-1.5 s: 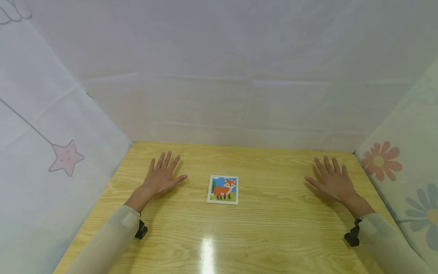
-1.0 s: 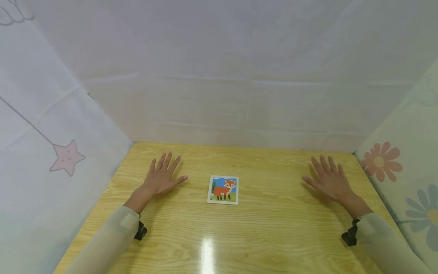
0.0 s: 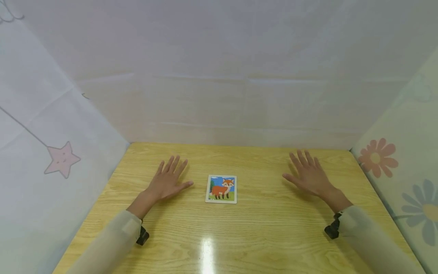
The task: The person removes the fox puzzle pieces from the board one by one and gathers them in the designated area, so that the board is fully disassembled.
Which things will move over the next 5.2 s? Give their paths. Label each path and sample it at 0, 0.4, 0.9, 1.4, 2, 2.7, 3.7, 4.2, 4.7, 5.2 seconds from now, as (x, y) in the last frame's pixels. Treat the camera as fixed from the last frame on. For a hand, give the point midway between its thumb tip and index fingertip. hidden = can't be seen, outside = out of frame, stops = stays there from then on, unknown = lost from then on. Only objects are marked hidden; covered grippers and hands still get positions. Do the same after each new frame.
left hand: (180, 172) (185, 175) (193, 180) (199, 189) (205, 201) (209, 209) stops
right hand: (281, 164) (269, 166) (255, 166) (242, 168) (230, 171) (216, 175) (208, 176) (207, 178) stops

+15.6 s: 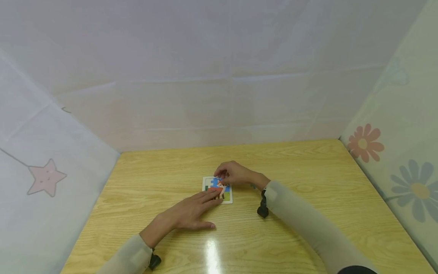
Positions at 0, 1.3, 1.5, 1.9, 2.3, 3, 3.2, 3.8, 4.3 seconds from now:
blue sky puzzle piece: (216, 182) (216, 182) (217, 181) (216, 181) (217, 181) (216, 181) (217, 179) (219, 177) (226, 177)

